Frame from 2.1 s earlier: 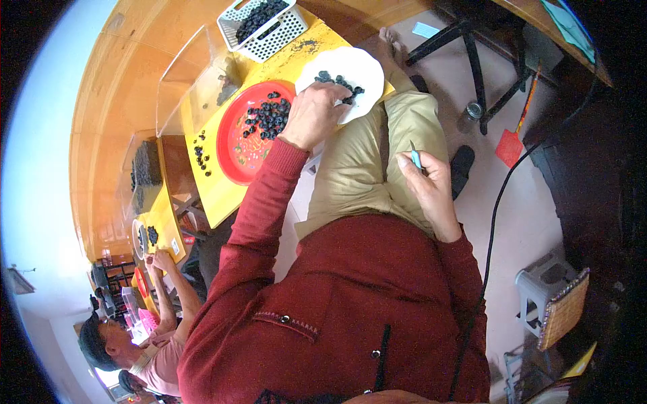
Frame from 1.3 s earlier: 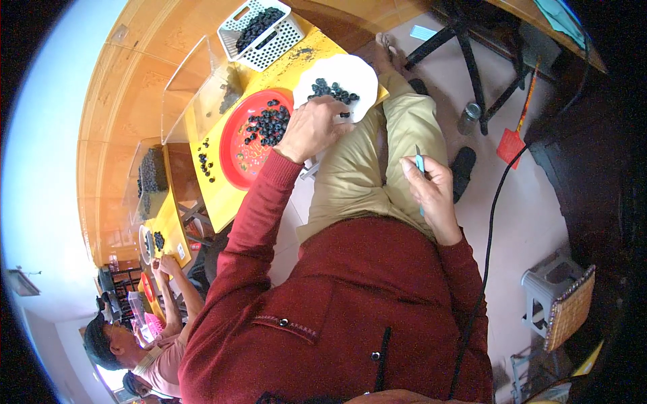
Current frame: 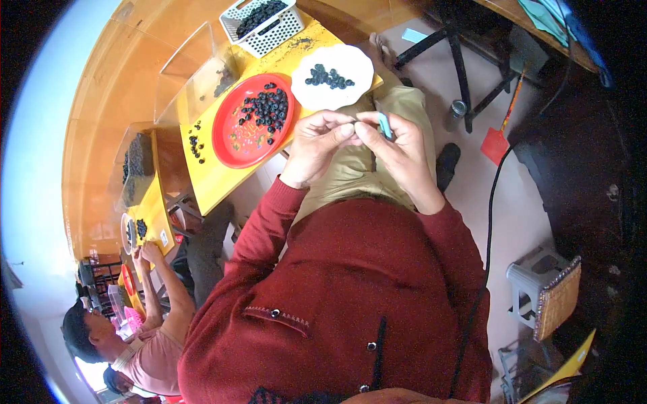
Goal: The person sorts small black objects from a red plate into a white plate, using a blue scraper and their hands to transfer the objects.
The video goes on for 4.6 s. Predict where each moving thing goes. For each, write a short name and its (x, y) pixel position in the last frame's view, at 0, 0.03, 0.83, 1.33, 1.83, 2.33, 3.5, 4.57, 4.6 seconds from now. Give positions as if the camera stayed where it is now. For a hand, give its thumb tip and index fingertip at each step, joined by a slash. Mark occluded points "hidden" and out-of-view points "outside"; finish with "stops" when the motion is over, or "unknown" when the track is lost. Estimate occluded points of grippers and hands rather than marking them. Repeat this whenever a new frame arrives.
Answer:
blue-handled scraper: (384, 125) (383, 126) (389, 151) (377, 151) (382, 143) (378, 147) (388, 159) (380, 156) (381, 157)
small black bead: (354, 124) (354, 125) (355, 135) (354, 134) (353, 154) (352, 140) (358, 143) (340, 128) (334, 124)
left hand: (344, 127)/(349, 117) (345, 131)/(351, 120) (344, 135)/(351, 121) (345, 136)/(346, 125) (345, 157)/(346, 146) (346, 145)/(344, 134) (349, 144)/(349, 133) (332, 133)/(333, 126) (327, 128)/(326, 122)
right hand: (364, 128)/(360, 123) (360, 127)/(355, 123) (367, 151)/(366, 133) (364, 152)/(364, 127) (369, 144)/(369, 126) (362, 149)/(359, 132) (361, 157)/(362, 135) (358, 152)/(365, 146) (358, 153)/(365, 147)

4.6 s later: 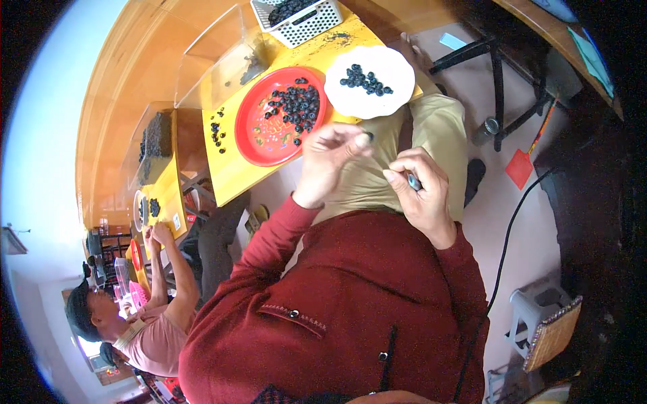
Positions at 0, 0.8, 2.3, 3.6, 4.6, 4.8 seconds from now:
blue-handled scraper: (413, 182) (421, 181) (430, 174) (357, 107) (354, 113) (356, 113)
small black bead: hidden hidden (352, 91) (331, 107) (343, 107) (345, 107)
left hand: (360, 140)/(360, 134) (330, 88)/(329, 80) (346, 95)/(350, 81) (321, 111)/(326, 101) (331, 109)/(337, 102) (331, 110)/(340, 101)
right hand: (390, 173)/(399, 168) (399, 174)/(405, 175) (406, 167)/(410, 171) (333, 114)/(332, 99) (346, 117)/(350, 99) (352, 117)/(354, 99)

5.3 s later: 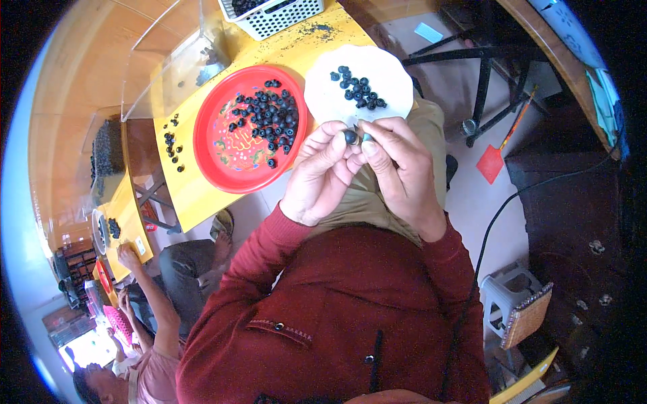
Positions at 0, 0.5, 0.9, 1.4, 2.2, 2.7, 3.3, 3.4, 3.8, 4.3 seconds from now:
blue-handled scraper: (370, 141) (376, 155) (392, 163) (400, 158) (431, 173) (434, 177) (436, 179) (438, 180) (443, 190) (444, 190)
small black bead: (350, 136) (355, 138) (364, 145) (361, 173) hidden hidden hidden hidden hidden hidden
left hand: (334, 136)/(343, 126) (341, 140)/(348, 130) (351, 147)/(359, 137) (347, 173)/(353, 162) (325, 117)/(326, 110) (360, 118)/(351, 103) (261, 115)/(256, 106) (283, 115)/(280, 103) (365, 114)/(369, 104) (365, 119)/(374, 108)
right hand: (367, 145)/(364, 124) (367, 159)/(369, 131) (373, 161)/(375, 137) (382, 158)/(376, 160) (413, 167)/(408, 169) (418, 171)/(413, 173) (423, 175)/(416, 176) (424, 176)/(418, 178) (430, 183)/(424, 185) (432, 183)/(426, 186)

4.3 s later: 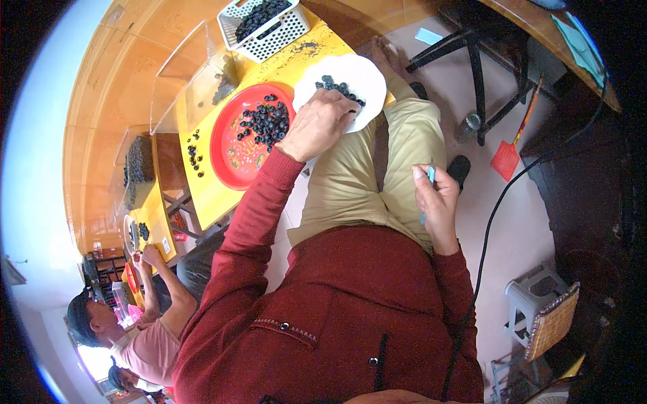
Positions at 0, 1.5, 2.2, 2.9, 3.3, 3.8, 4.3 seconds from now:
blue-handled scraper: (431, 177) (381, 147) (373, 141) (348, 151) (351, 154) (375, 136) (369, 147)
small black bead: hidden (349, 135) (342, 143) (335, 141) (337, 144) (334, 159) (344, 155)
left hand: (347, 118)/(355, 108) (333, 134)/(342, 124) (334, 147)/(340, 134) (326, 144)/(331, 133) (329, 146)/(334, 135) (324, 158)/(331, 147) (333, 157)/(341, 148)
right hand: (417, 170)/(412, 174) (356, 145)/(361, 133) (352, 142)/(350, 143) (340, 153)/(341, 133) (344, 157)/(343, 136) (363, 144)/(362, 128) (349, 151)/(349, 144)

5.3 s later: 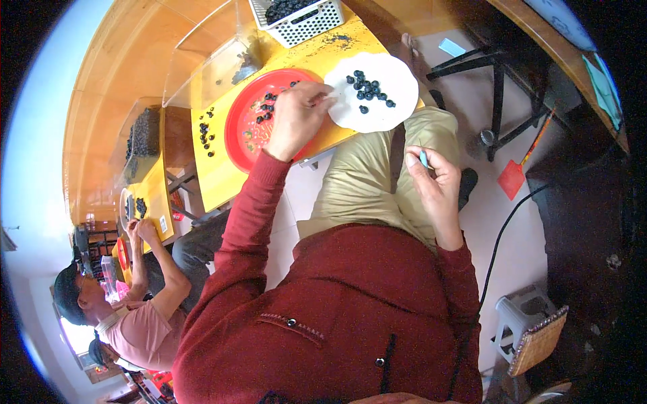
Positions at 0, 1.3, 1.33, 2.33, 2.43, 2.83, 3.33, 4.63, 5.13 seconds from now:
blue-handled scraper: (424, 160) (428, 162) (427, 160) (399, 159) (406, 148) (407, 159) (404, 166) (429, 183) (433, 176)
small black bead: (364, 109) (374, 124) (374, 125) (376, 143) (376, 154) (377, 151) (370, 179) hidden hidden
small black bead: (390, 103) (390, 103) (390, 103) (390, 103) (390, 103) (390, 103) (390, 103) (390, 103) (371, 112)
left hand: (330, 103)/(328, 93) (362, 127)/(369, 116) (362, 128)/(369, 116) (363, 143)/(371, 137) (365, 157)/(373, 151) (367, 150)/(370, 142) (362, 178)/(358, 168) (381, 110)/(395, 101) (365, 116)/(366, 103)
right hand: (408, 158)/(406, 152) (415, 159)/(412, 154) (414, 158)/(411, 151) (387, 158)/(388, 145) (399, 147)/(400, 136) (390, 160)/(391, 141) (384, 169)/(381, 174) (413, 179)/(407, 183) (416, 172)/(411, 175)

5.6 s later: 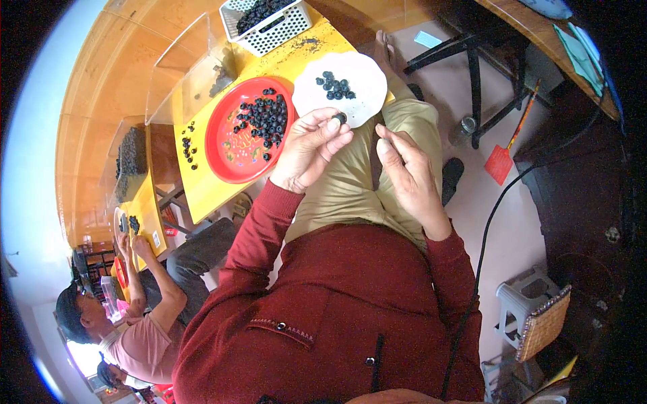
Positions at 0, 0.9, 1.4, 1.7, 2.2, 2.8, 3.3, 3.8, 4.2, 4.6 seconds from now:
blue-handled scraper: (389, 144) (376, 155) (380, 156) (378, 157) (390, 155) (399, 149) (398, 162) (403, 169) (405, 168) (405, 164)
small black bead: (340, 118) (353, 135) (357, 138) (358, 140) (359, 146) (311, 131) hidden hidden hidden hidden
left hand: (330, 124)/(335, 112) (342, 136)/(348, 126) (343, 138)/(351, 129) (342, 138)/(349, 131) (343, 143)/(355, 136) (304, 135)/(303, 129) (261, 106)/(258, 102) (317, 87)/(322, 73) (322, 88)/(325, 80) (316, 89)/(320, 81)
right hand: (381, 144)/(380, 131) (360, 156)/(367, 137) (366, 157)/(370, 139) (370, 152)/(376, 135) (365, 154)/(367, 137) (379, 144)/(375, 144) (378, 156)/(377, 156) (386, 164)/(383, 164) stops

